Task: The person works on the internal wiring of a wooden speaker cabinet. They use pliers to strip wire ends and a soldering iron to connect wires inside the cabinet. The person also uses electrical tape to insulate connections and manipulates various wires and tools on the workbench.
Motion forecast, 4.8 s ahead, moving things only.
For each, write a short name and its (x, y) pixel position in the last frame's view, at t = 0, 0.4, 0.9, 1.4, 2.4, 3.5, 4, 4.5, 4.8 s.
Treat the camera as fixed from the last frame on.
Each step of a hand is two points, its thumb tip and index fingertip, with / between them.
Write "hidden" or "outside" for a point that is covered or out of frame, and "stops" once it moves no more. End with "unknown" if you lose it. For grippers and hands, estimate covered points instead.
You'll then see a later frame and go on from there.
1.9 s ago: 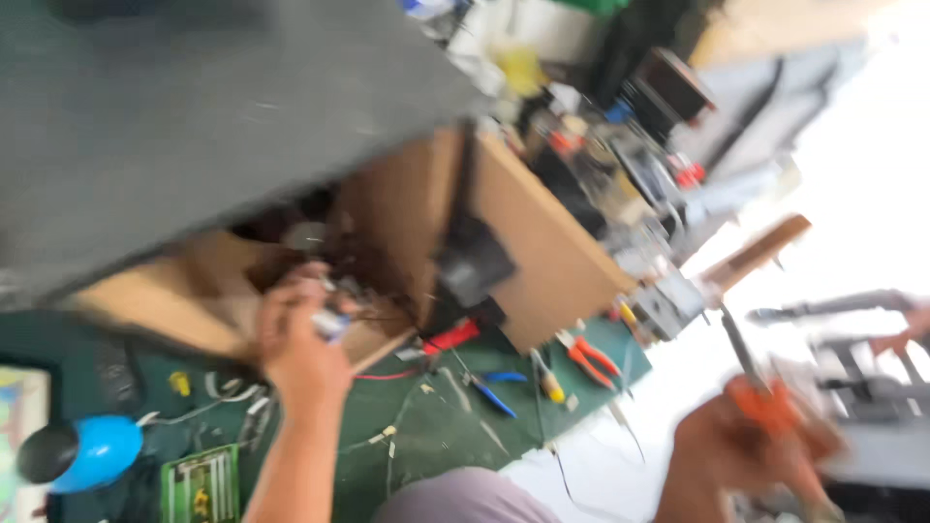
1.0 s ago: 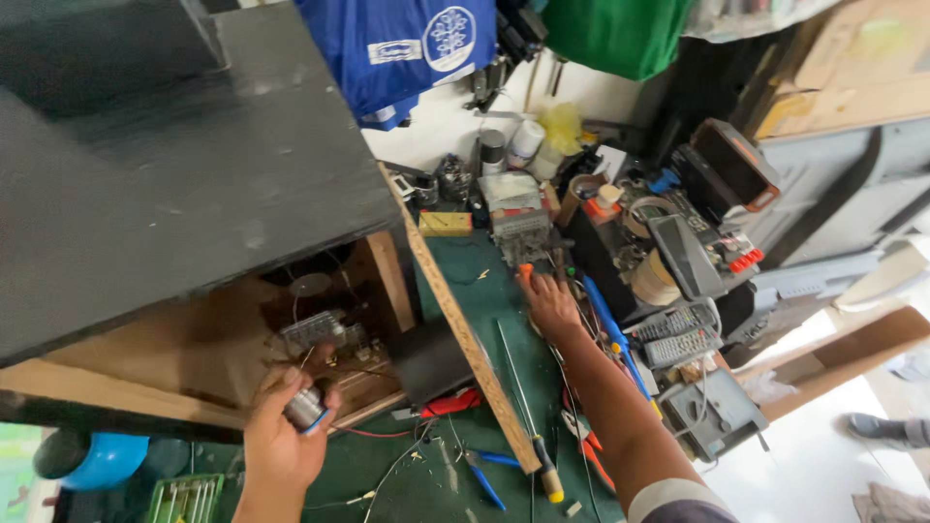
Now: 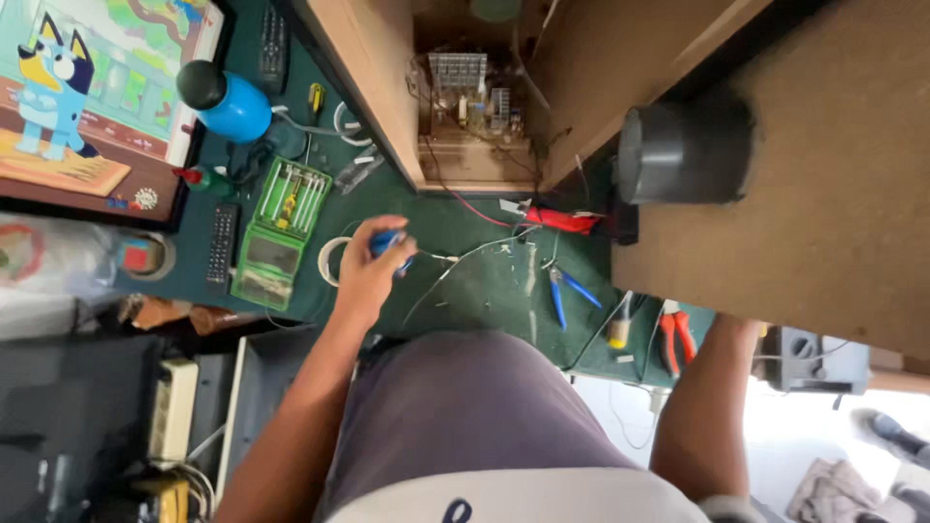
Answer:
blue solder spool: (389, 248) (380, 316) (372, 322) stops
blue-handled cutting pliers: (567, 291) (567, 291) (567, 291) (567, 291) (563, 340) (535, 448) (518, 340) (499, 344) (499, 344)
thin white spliced wire: (449, 266) (449, 266) (449, 266) (442, 300) (391, 303) (422, 290) (400, 306) (372, 325) (352, 340)
left hand: (413, 262)/(402, 248) (386, 334)/(389, 301) (383, 295)/(389, 289) (349, 304)/(356, 296) (344, 270)/(355, 273) (352, 308)/(369, 317) unknown
right hand: (698, 342)/(696, 336) (530, 381)/(530, 375) (434, 370)/(420, 344) (454, 327)/(458, 323) (554, 355)/(564, 354) (533, 464)/(529, 469) (499, 356)/(509, 349) (446, 338)/(459, 309) (337, 365)/(335, 361)

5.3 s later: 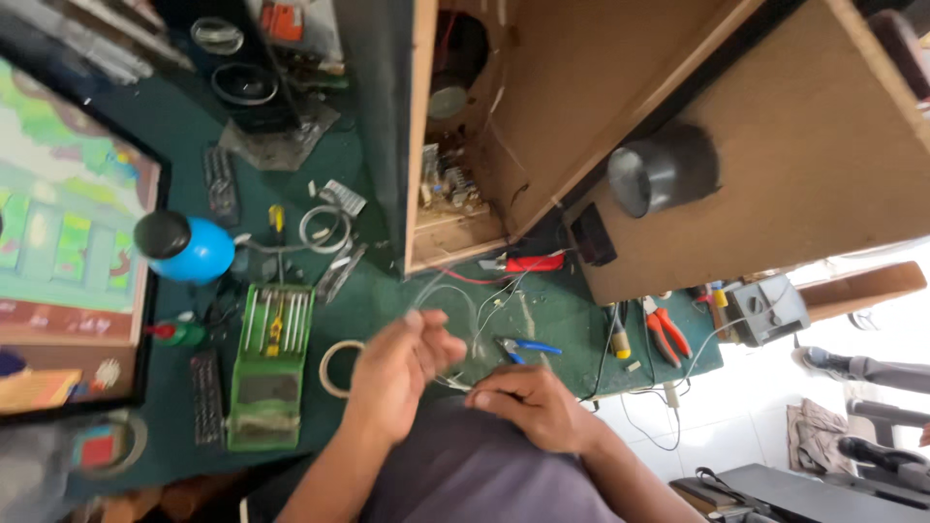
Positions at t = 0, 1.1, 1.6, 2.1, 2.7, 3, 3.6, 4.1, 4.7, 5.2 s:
blue-handled cutting pliers: (523, 349) (523, 349) (559, 336) (538, 339) (522, 347) (525, 348) (528, 360) (592, 346) (573, 357) (552, 360)
thin white spliced wire: (450, 378) (452, 360) (468, 337) (480, 324) (493, 316) (491, 315) (505, 322) (494, 320) (497, 326) (489, 330)
left hand: (418, 326)/(447, 326) (297, 298)/(309, 295) (400, 313)/(411, 314) (463, 331)/(469, 331) (482, 344)/(491, 339) (484, 344)/(492, 342) (501, 349)/(498, 345) (503, 360)/(479, 364) (509, 368)/(511, 362) (507, 379)/(505, 366)
right hand: (480, 404)/(469, 413) (572, 333)/(574, 325) (562, 360)/(560, 351) (546, 361)/(521, 361) (511, 364)/(516, 370) (511, 365)/(520, 374) (519, 365)/(522, 392) (613, 342)/(598, 380) (534, 373)/(544, 357) (529, 371)/(533, 366)

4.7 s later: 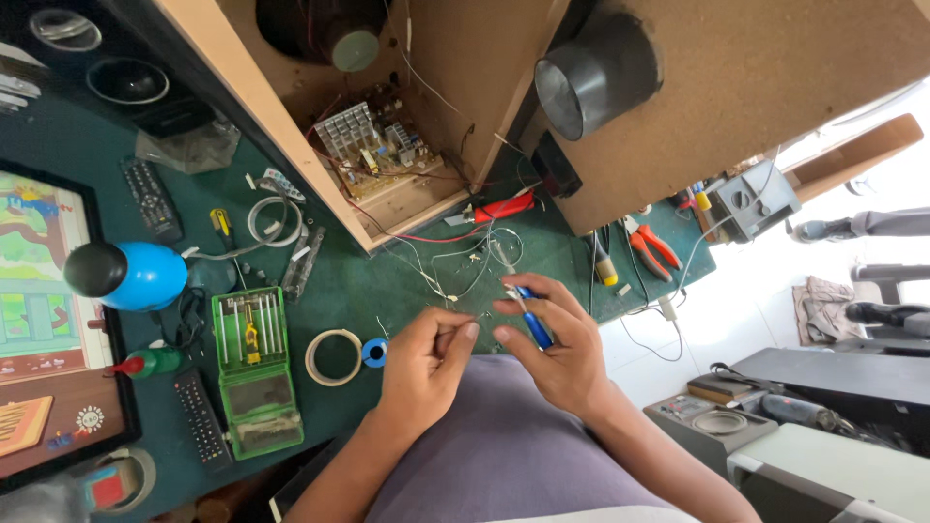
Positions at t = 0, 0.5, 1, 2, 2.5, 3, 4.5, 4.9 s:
blue-handled cutting pliers: (529, 314) (509, 321) (514, 313) (495, 324) (492, 325) (483, 319) hidden hidden
white speaker lead wire: (418, 76) (418, 76) (418, 76) (418, 76) (418, 76) (418, 76) outside (410, 27)
left hand: (472, 337)/(473, 330) (478, 344)/(475, 330) (475, 335)/(479, 331) (461, 320)/(465, 312) (464, 320)/(467, 314) (473, 327)/(461, 341) unknown
right hand: (495, 338)/(503, 319) (490, 337)/(494, 330) (495, 327)/(494, 321) (481, 338)/(494, 343) (480, 339)/(498, 351) (501, 316)/(508, 354) outside outside

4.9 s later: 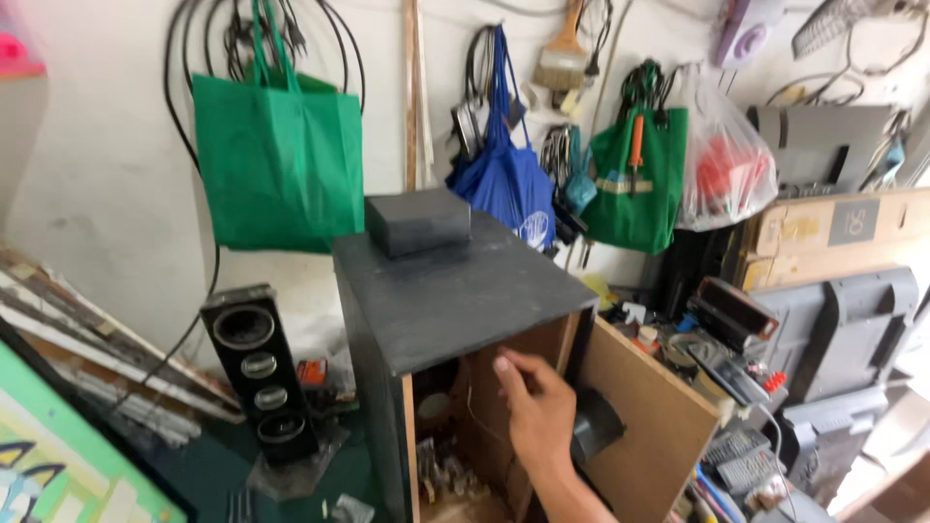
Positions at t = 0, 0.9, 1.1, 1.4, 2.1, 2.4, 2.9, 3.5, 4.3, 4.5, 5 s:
blue-handled cutting pliers: hidden outside outside outside (488, 375) (498, 367) (500, 367) (498, 366) (502, 398) (503, 406) (506, 427)
white speaker lead wire: (474, 400) (491, 418) (490, 414) (484, 409) hidden hidden hidden hidden hidden hidden (478, 416)
left hand: (479, 509)/(474, 478) (460, 354)/(461, 344) (454, 352)/(459, 349) (447, 354)/(453, 351) (451, 357)/(441, 335) (465, 361)/(448, 346) (461, 350)/(446, 336) (461, 346)/(453, 336) (461, 349)/(455, 332) (459, 347)/(451, 331) (442, 358)/(443, 351)
right hand: (505, 374)/(509, 361) outside outside outside (489, 392)/(489, 404) (484, 367)/(491, 379) (482, 365)/(490, 374) (479, 365)/(485, 384) (485, 340)/(486, 375) (487, 353)/(486, 380) (520, 412)/(494, 436)

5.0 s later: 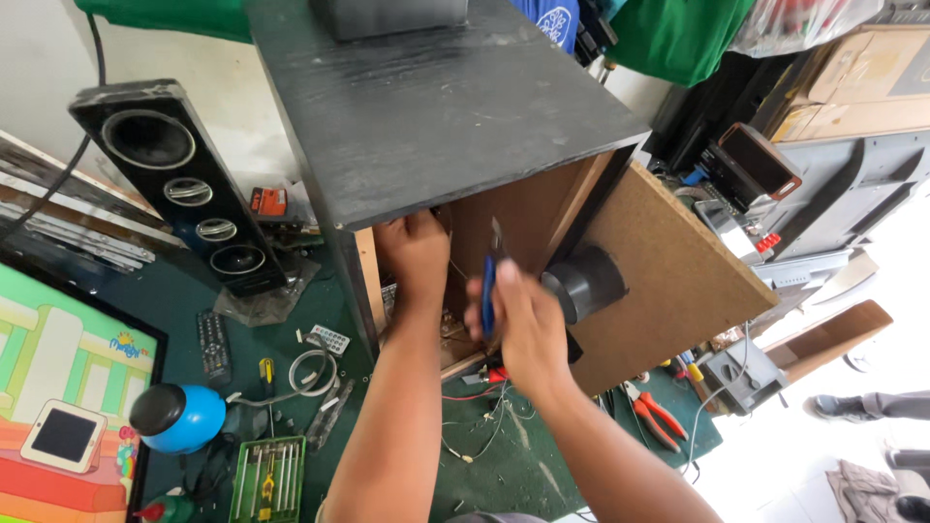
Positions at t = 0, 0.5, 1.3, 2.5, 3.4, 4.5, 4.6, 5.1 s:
blue-handled cutting pliers: (488, 288) (516, 431) (537, 416) (524, 194) (496, 247) (497, 217) (498, 219) (490, 220)
left hand: (415, 203)/(417, 194) (409, 205)/(401, 191) (428, 186)/(402, 165) (483, 209)/(481, 200) (442, 195)/(427, 174) (436, 194)/(434, 189) (437, 196)/(435, 195) (436, 192)/(431, 172)
right hand: (507, 274)/(473, 296) (503, 445)/(521, 451) (513, 434)/(514, 436) (500, 201)/(511, 204) (495, 265)/(485, 278) (477, 217)/(481, 245) (475, 211)/(477, 248) (512, 195)/(501, 226)

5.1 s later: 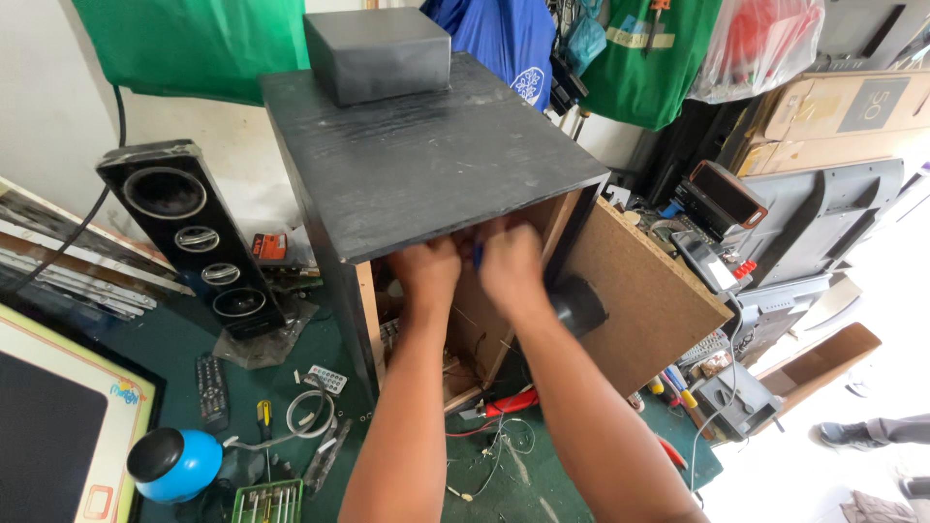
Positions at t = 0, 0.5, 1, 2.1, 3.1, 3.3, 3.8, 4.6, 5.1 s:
blue-handled cutting pliers: (477, 254) (476, 367) (547, 464) stops
thin white spliced wire: (475, 491) (475, 491) (475, 491) (456, 488) (472, 501) (476, 493) (487, 475) (510, 434) (521, 443)
white speaker lead wire: (459, 312) (457, 308) hidden (446, 290) stops
left hand: (429, 232)/(424, 214) (430, 237)/(427, 223) (428, 255)/(429, 262) (437, 510)/(441, 505) (392, 515)/outside unknown
right hand: (496, 232)/(488, 261) (488, 374)/(488, 413) (544, 488)/(548, 476) (452, 509)/(442, 462) (538, 505)/(539, 510) (541, 466)/(519, 448) unknown

